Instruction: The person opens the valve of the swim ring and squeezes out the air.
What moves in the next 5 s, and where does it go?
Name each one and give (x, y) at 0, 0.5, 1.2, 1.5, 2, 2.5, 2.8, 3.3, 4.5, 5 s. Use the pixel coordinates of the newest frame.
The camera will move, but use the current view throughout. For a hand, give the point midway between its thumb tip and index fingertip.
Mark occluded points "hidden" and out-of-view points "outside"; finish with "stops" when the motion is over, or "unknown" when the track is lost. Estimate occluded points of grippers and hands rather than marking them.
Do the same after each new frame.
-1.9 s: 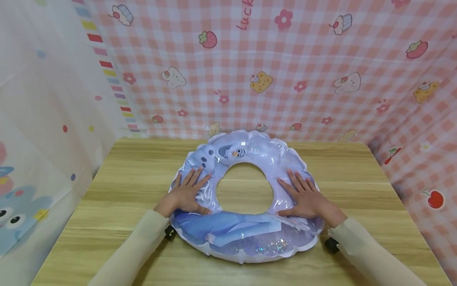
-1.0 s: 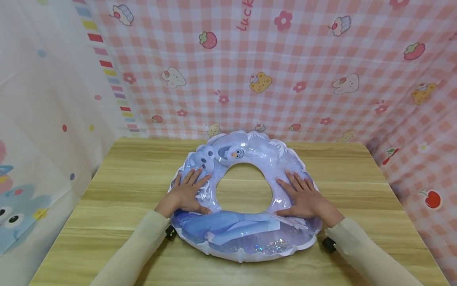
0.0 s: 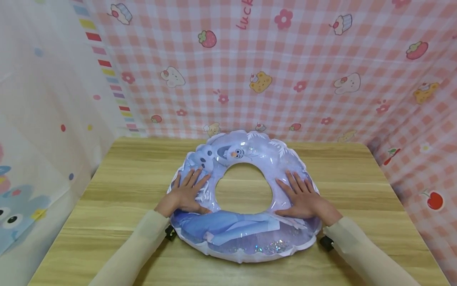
left hand: (210, 189) (209, 189) (215, 195) (216, 205) unknown
right hand: (273, 192) (274, 193) (278, 197) (277, 207) (274, 211) stops

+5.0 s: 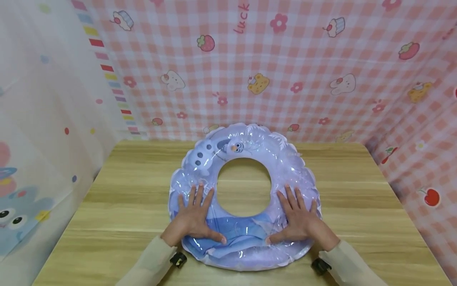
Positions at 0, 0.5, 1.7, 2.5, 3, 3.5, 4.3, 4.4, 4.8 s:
left hand: (219, 209) (219, 209) (208, 186) (225, 147) (236, 144) (236, 150) unknown

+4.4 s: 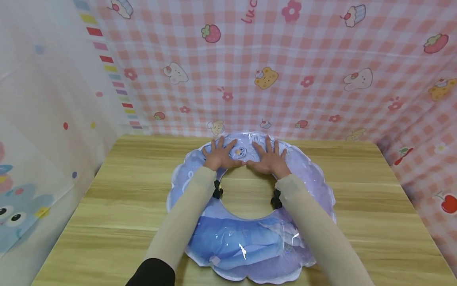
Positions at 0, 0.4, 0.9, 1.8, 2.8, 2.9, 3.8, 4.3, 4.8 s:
right hand: (249, 151) (248, 152) (248, 151) (251, 150) (274, 156) (276, 162) unknown

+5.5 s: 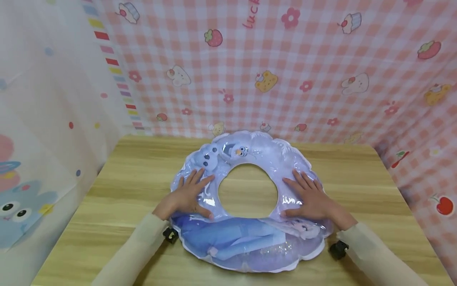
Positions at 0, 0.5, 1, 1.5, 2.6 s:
left hand: (213, 193) (212, 187) (215, 212) (210, 187) (215, 163)
right hand: (280, 193) (285, 188) (285, 213) (286, 194) (273, 162)

